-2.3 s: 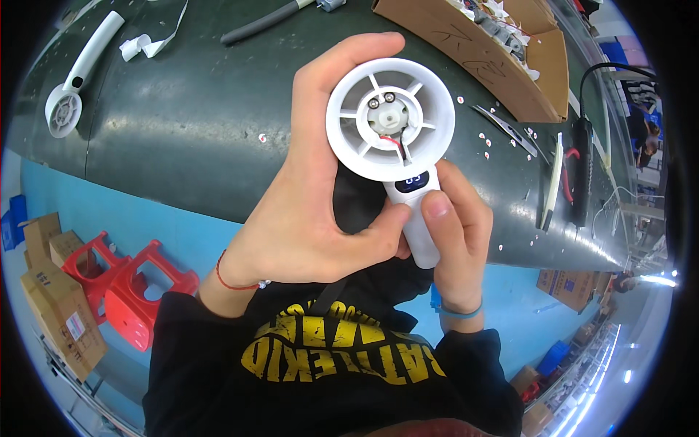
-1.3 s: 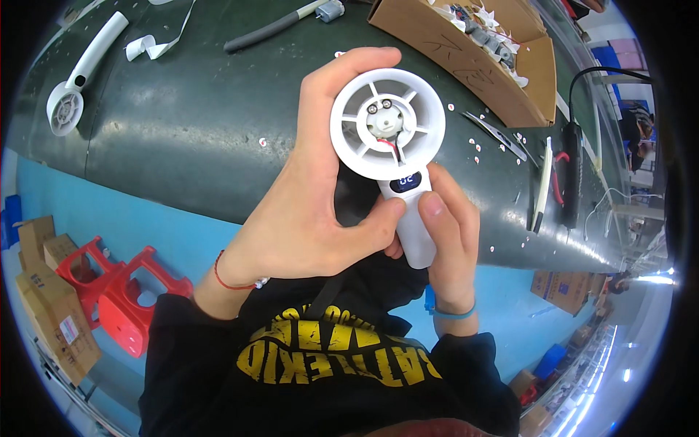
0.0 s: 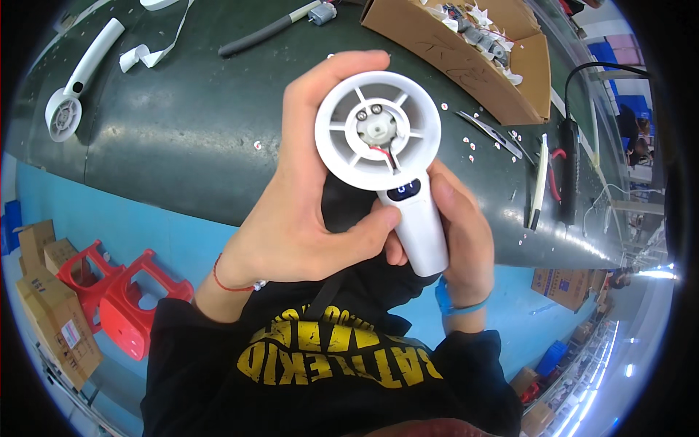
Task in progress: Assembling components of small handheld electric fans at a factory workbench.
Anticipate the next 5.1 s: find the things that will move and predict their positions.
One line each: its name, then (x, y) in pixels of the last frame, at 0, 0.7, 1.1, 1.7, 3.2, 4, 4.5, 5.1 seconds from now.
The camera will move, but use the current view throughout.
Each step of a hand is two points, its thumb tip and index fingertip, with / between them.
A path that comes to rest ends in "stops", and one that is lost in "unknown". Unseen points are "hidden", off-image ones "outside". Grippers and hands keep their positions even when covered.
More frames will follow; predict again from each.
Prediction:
white handheld fan: (394, 169) (555, 12) outside hidden hidden hidden hidden hidden
white handheld fan: (78, 83) (78, 83) (74, 100) hidden (392, 192) (391, 192) (364, 175) (352, 163)
black electric screwdriver: (568, 173) (568, 173) (568, 173) (568, 173) (568, 173) (568, 173) (568, 173) (578, 161)
left hand: (389, 221)/(364, 54) (144, 75)/(107, 10) (67, 118)/(57, 106) unknown
right hand: (437, 178)/(382, 168) (585, 7)/(554, 6) outside unknown

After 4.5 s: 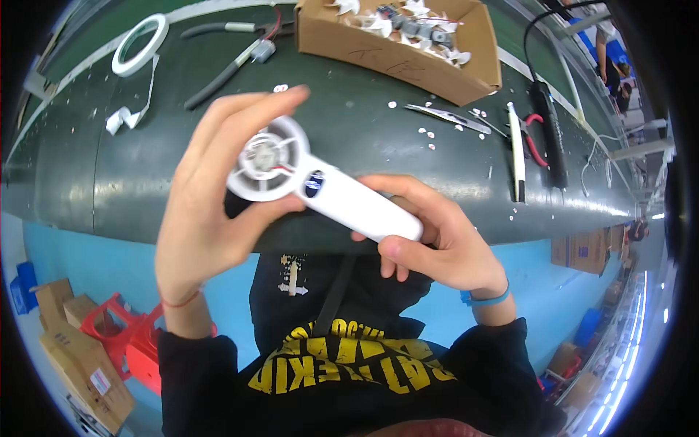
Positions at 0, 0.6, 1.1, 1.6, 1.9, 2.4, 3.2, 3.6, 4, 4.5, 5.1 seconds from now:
white handheld fan: (315, 184) (309, 180) (316, 218) (335, 205) (335, 202) (332, 195) (339, 154) (341, 119) (334, 140) (329, 140) (336, 138)
black electric screwdriver: (549, 137) (555, 116) (588, 219) (541, 219) (534, 217) (529, 214) (555, 205) (556, 217) (530, 211) (526, 210) (527, 192)
left hand: (299, 212)/(305, 102) (372, 214)/(387, 182) (396, 227)/(397, 199) (399, 218)/(404, 187) (386, 210)/(403, 186) (395, 206)/(398, 182) (395, 176)/(402, 168) (422, 168)/(419, 135) (407, 169)/(404, 139) (414, 169)/(391, 138) (397, 161)/(410, 149)
right hand: (382, 232)/(358, 189) (553, 125)/(560, 124) (640, 161)/(632, 110) (618, 238)/(614, 221) (623, 235)/(616, 208) (615, 245)/(602, 225) (579, 247)/(580, 179) (598, 265)/(598, 207) (593, 232)/(592, 202) (594, 239)/(583, 214) (585, 242)/(582, 177)

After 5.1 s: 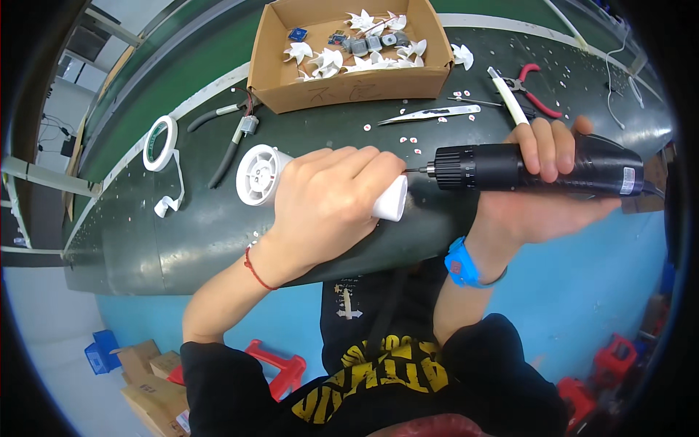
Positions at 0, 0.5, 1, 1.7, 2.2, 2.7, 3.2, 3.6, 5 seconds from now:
white handheld fan: (319, 186) (314, 204) (327, 208) (339, 119) (308, 254) (318, 252) (323, 246) (314, 249) (350, 219)
black electric screwdriver: (533, 167) (614, 124) hidden hidden (554, 114) (554, 114) (554, 114) (542, 92) hidden
white plastic handle cover: hidden hidden (341, 202) (291, 122) (438, 159) (451, 174) (449, 169) (449, 178) (449, 178)
left hand: (389, 183)/(392, 170) (375, 242)/(392, 170) (311, 230)/(291, 181) (296, 175)/(256, 91) (302, 270)/(282, 226) (317, 289)/(300, 220) (317, 269)/(313, 230) (311, 275)/(298, 232) (339, 234)/(325, 209)
right hand: (620, 201)/(588, 123) (644, 100)/(603, 83) (521, 100)/(522, 57) (389, 177)/(402, 76) (464, 158)/(473, 132) (487, 138)/(467, 148) (476, 156)/(478, 144) (523, 88)/(536, 65) unknown

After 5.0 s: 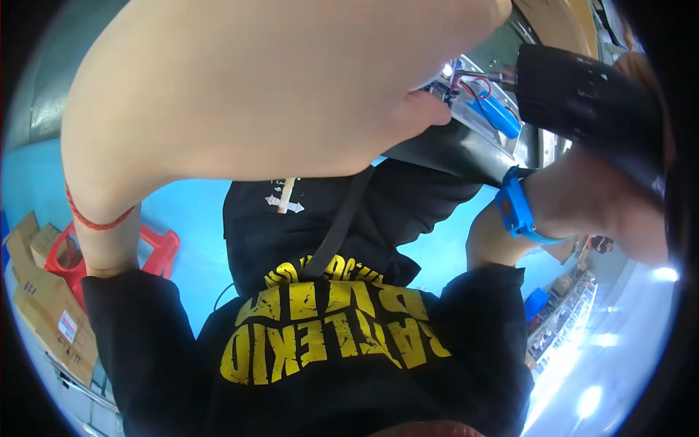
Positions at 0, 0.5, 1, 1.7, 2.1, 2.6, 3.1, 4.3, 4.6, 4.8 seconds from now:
white handheld fan: (450, 85) (453, 89) (437, 88) (411, 88) (415, 98) (417, 55) (413, 63) (415, 76) (417, 69) (423, 73)
black electric screwdriver: hidden (605, 109) (628, 153) (615, 173) (603, 172) (601, 170) (605, 172) (624, 181) (630, 162) (644, 163)

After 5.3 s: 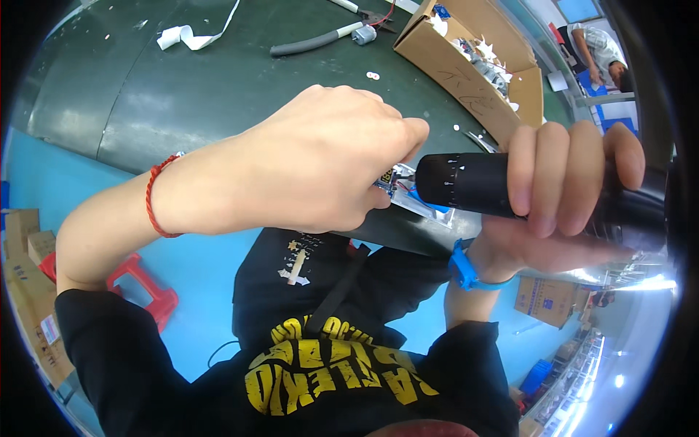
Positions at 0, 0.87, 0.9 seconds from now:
black electric screwdriver: (535, 191) (547, 204) (546, 204)
left hand: (369, 188)/(389, 153) (386, 187)/(392, 175) (386, 186)/(390, 177)
right hand: (649, 270)/(628, 175) (650, 253)/(636, 231) (650, 251)/(636, 232)

